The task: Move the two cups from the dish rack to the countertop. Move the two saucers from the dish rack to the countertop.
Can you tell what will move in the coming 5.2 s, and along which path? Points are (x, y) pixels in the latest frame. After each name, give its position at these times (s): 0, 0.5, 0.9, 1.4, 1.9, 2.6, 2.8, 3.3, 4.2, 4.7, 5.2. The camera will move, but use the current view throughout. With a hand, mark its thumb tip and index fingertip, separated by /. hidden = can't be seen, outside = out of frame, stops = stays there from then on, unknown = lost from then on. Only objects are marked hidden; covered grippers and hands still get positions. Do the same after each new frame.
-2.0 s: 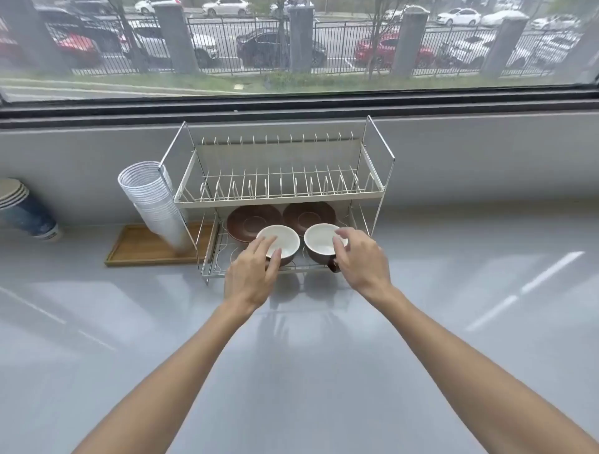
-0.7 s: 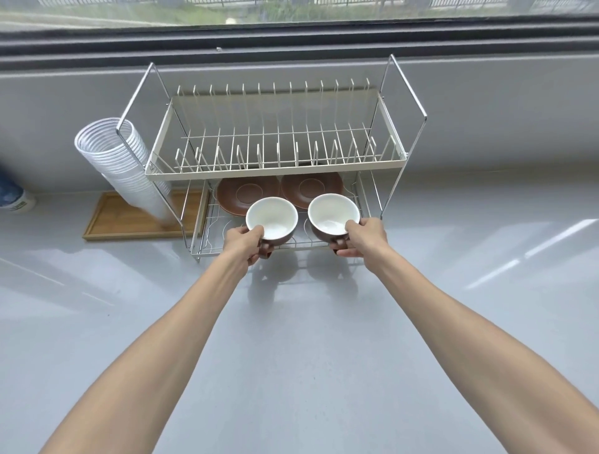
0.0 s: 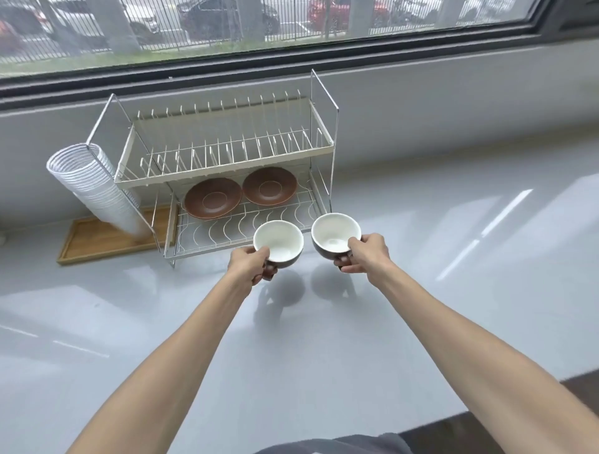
brown cup with white interior: (279, 243) (352, 247) (372, 237) stops
brown cup with white interior: (335, 235) (407, 249) (426, 243) stops
brown saucer: (270, 186) (270, 186) (270, 186) (270, 186) (270, 186) (270, 186) (270, 186) (270, 186) (268, 188) (272, 196) (270, 211)
left hand: (263, 259)/(267, 253) (335, 259)/(333, 254) (359, 248)/(352, 244) (360, 248)/(353, 244) (362, 249)/(355, 246) (339, 241)/(341, 241) (311, 237)/(312, 237) (259, 212)/(258, 210) (249, 193)/(250, 198) (249, 214)/(238, 201) (241, 232)/(242, 214)
right hand: (355, 248)/(347, 246) (426, 266)/(416, 263) (441, 261)/(434, 253) (442, 262)/(437, 255) (442, 261)/(439, 254) (405, 248)/(411, 244) (370, 239)/(366, 235) (307, 212)/(303, 209) (282, 177)/(287, 174) (297, 190)/(298, 189) (301, 206)/(296, 202)

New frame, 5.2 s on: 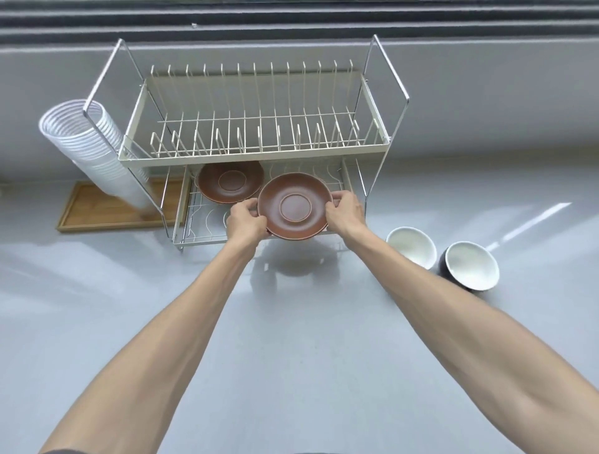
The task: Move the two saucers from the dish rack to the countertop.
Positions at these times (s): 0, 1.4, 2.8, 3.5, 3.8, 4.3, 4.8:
brown saucer: (295, 206) (446, 342) (436, 349) stops
left hand: (260, 227)/(262, 204) (428, 335)/(416, 322) (419, 348)/(411, 334) (311, 287)/(303, 271) (238, 240)/(227, 228) (219, 191)/(206, 175) (213, 177)/(201, 176)
right hand: (332, 205)/(325, 199) (501, 361)/(491, 349) (488, 366)/(483, 356) (366, 291)/(365, 274) (289, 240)/(288, 227) (252, 199)/(256, 181) (243, 174)/(253, 169)

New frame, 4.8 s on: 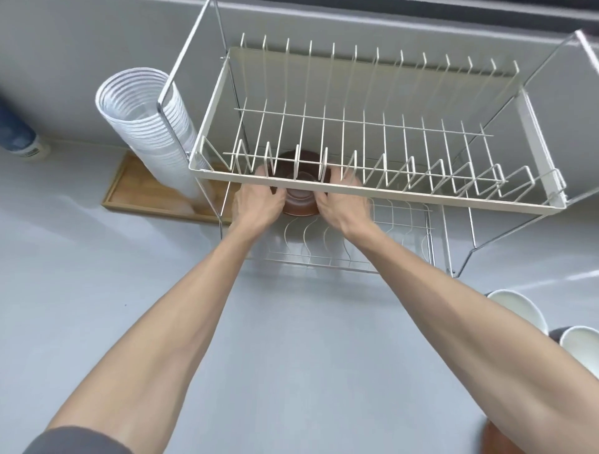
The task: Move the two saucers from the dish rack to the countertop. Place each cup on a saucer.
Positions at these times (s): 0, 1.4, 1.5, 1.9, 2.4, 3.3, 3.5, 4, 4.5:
brown saucer: (299, 185) (358, 285) (368, 307) (400, 378) (414, 403) (412, 397) stops
left hand: (283, 182)/(267, 176) (315, 279)/(325, 258) (328, 298)/(336, 278) (362, 372)/(368, 345) (385, 393)/(381, 362) (387, 378)/(383, 357) (389, 378)/(380, 353) (453, 376)/(440, 345) outside
right hand: (318, 183)/(329, 176) (411, 290)/(399, 276) (425, 314)/(409, 297) (460, 393)/(445, 370) (480, 435)/(462, 404) (468, 426)/(467, 430) (468, 426)/(468, 431) (513, 424)/(499, 409) outside

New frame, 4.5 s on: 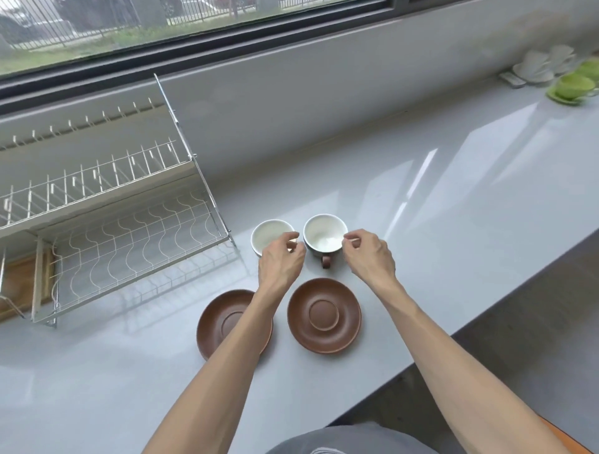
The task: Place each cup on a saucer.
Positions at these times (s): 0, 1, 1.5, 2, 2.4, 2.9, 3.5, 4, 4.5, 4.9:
brown cup with white interior: (325, 235) (326, 233) (332, 235) (329, 282) (328, 305) (325, 308) stops
left hand: (300, 242)/(298, 233) (310, 242)/(309, 239) (313, 241)/(309, 229) (308, 286)/(306, 269) (305, 311)/(308, 293) (301, 315)/(305, 297) (303, 308)/(302, 297) (262, 260)/(260, 261) (252, 240)/(248, 236) (253, 247)/(253, 236)
right hand: (348, 240)/(345, 238) (350, 239)/(342, 240) (356, 244)/(351, 245) (356, 289)/(346, 285) (355, 312)/(346, 313) (350, 314)/(343, 310) (353, 309)/(350, 308) (323, 259)/(324, 249) (292, 236)/(298, 232) (297, 242)/(294, 243)

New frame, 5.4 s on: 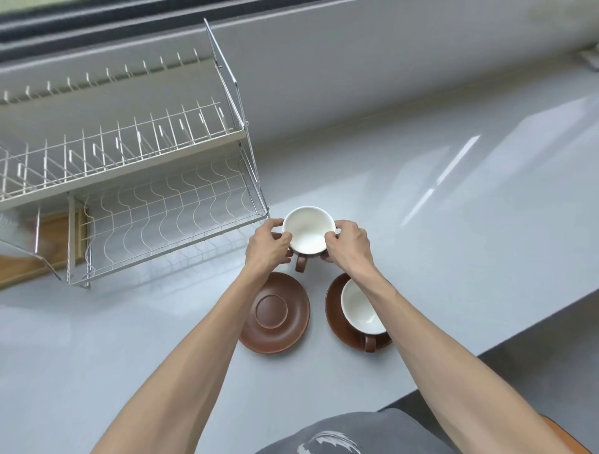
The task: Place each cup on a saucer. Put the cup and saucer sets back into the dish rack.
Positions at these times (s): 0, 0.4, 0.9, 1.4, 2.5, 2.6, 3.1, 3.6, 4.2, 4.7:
brown cup with white interior: (309, 231) (287, 260) (271, 300) (268, 309) (264, 308) (264, 307) (264, 307) (240, 278) (195, 211) (191, 186)
brown saucer: (271, 312) (271, 312) (271, 312) (271, 312) (269, 314) (269, 313) (270, 314) (248, 290) (207, 229) (203, 204)
left hand: (284, 236)/(284, 223) (263, 266)/(263, 252) (247, 309)/(248, 295) (242, 322)/(244, 305) (231, 306)/(238, 294) (233, 305)/(238, 294) (241, 309)/(242, 298) (213, 290)/(214, 278) (163, 220)/(170, 210) (169, 192)/(173, 190)
right hand: (335, 238)/(329, 239) (313, 266)/(310, 267) (298, 303)/(295, 301) (294, 311)/(289, 309) (290, 299)/(295, 289) (286, 298)/(291, 289) (290, 294)/(286, 300) (262, 262)/(257, 263) (218, 192)/(220, 213) (215, 169)/(220, 183)

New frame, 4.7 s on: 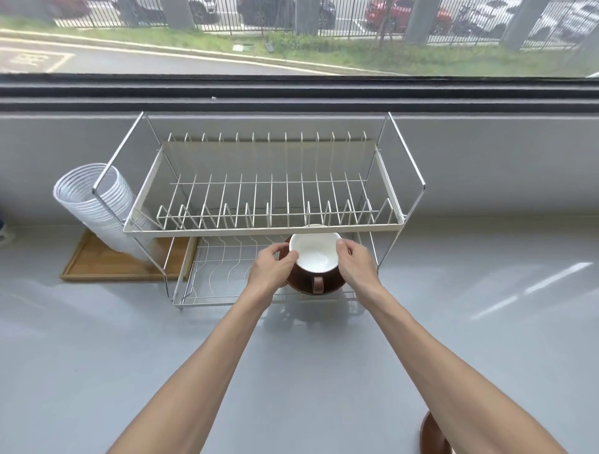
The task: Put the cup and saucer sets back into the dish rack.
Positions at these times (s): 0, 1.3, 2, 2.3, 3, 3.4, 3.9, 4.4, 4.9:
brown cup with white interior: (315, 252) (317, 236) stops
brown cup with white interior: (452, 449) (452, 449) (452, 449) (452, 449) (452, 449) outside (466, 452) (409, 426) (333, 393)
brown saucer: (433, 436) (433, 436) (433, 436) (433, 436) (433, 436) outside (444, 453) (394, 429) (328, 400)
brown saucer: (315, 269) (317, 250) stops
left hand: (297, 253)/(292, 246) (299, 246)/(298, 246) (322, 343)/(323, 316) (373, 380)/(375, 348) (464, 442)/(437, 391) (467, 434)/(446, 405) (455, 427)/(450, 417) (393, 404)/(392, 395) (309, 380)/(311, 370)
right hand: (342, 241)/(345, 258) (331, 245)/(333, 244) (375, 333)/(376, 319) (431, 390)/(434, 368) outside/(520, 434) outside/(502, 436) (512, 449)/(488, 439) (448, 413)/(430, 408) (364, 376)/(355, 376)

